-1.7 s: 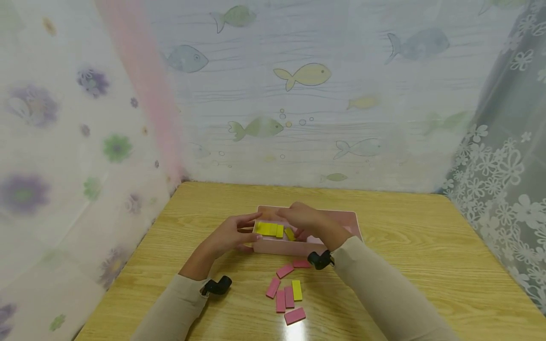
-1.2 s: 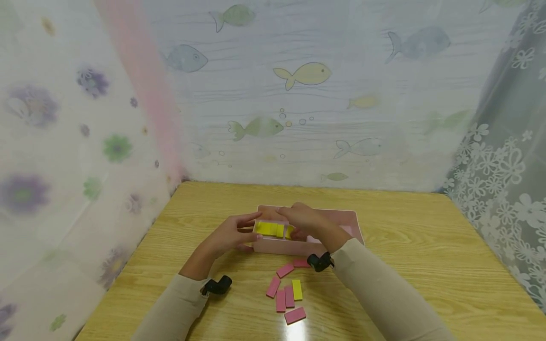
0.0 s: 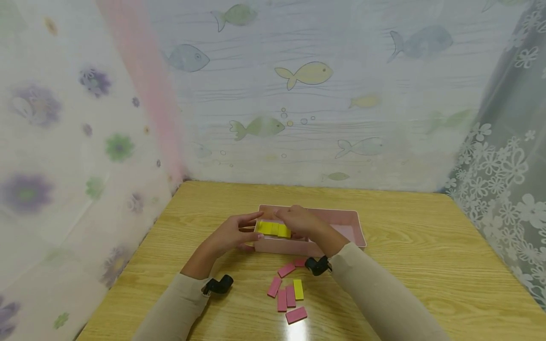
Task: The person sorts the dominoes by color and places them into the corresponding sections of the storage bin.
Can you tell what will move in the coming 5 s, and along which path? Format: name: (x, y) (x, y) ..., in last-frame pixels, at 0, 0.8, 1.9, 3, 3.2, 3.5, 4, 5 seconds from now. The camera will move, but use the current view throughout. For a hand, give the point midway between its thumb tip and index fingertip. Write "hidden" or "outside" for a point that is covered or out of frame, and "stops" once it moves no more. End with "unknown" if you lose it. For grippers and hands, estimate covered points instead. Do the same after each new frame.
right hand: (270, 213) (286, 216) (297, 268) (308, 287) stops

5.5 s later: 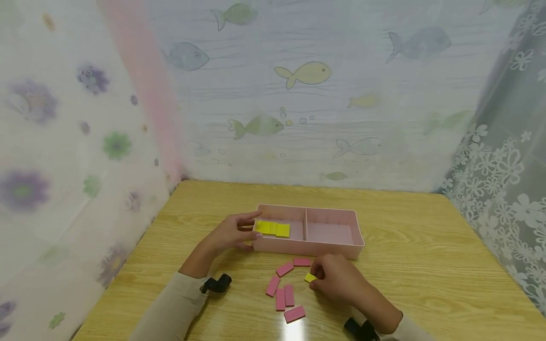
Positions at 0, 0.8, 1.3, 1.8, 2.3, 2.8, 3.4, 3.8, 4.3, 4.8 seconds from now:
yellow domino: (311, 280) (313, 281) (312, 281) (309, 266) (303, 249) (300, 228) (299, 212) (299, 214) (299, 217) (299, 219)
right hand: (308, 281) (309, 281) (308, 281) (304, 262) (298, 246) (297, 223) (297, 208) (298, 209) stops

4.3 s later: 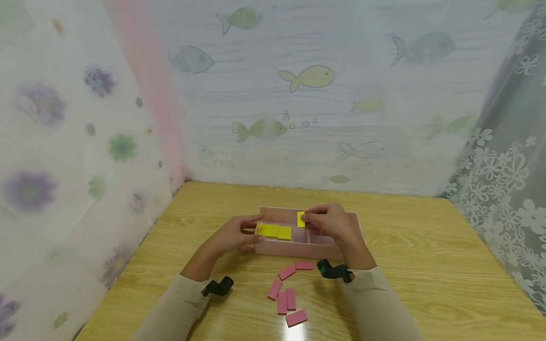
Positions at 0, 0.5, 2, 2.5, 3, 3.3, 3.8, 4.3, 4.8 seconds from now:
yellow domino: (302, 220) (301, 222) (297, 236) (297, 236) (297, 234) (296, 234) (294, 228) stops
left hand: (262, 226) (262, 224) (263, 225) (263, 225) (263, 225) (262, 224) (260, 217) (257, 198) (257, 197)
right hand: (301, 215) (299, 216) (300, 214) (287, 205) (276, 205) (278, 207) (278, 201) (273, 186) (301, 183)

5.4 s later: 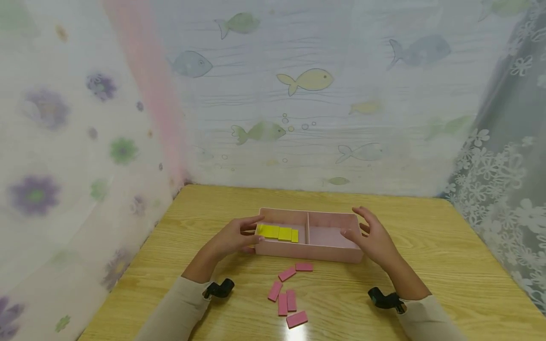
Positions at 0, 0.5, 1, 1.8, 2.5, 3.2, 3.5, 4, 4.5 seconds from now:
pink domino: (275, 290) (275, 290) (275, 290) (275, 290) (274, 290) (273, 288) (272, 287) (272, 280) (282, 264)
left hand: (262, 226) (263, 226) (263, 225) (257, 251) (274, 285) (275, 289) (274, 287) (274, 279) (285, 261)

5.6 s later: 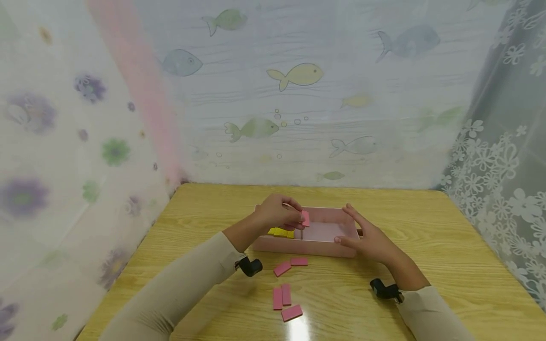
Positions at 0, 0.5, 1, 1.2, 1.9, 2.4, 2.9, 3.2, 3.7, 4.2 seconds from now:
pink domino: (305, 219) (320, 214) (334, 215) (339, 217) (344, 225) (346, 231) stops
left hand: (302, 215) (317, 210) (331, 211) (335, 215) (336, 225) (341, 224) (339, 210) (337, 207) (342, 208) (343, 207)

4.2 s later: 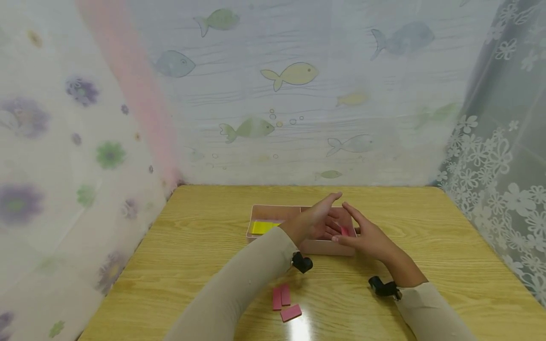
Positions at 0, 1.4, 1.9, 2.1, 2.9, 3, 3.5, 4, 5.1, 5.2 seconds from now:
left hand: (340, 206) (307, 197) (291, 201) (283, 205) (267, 240) (268, 245) (274, 260) (280, 264) (280, 273) (279, 273)
right hand: (337, 219) (343, 224) stops

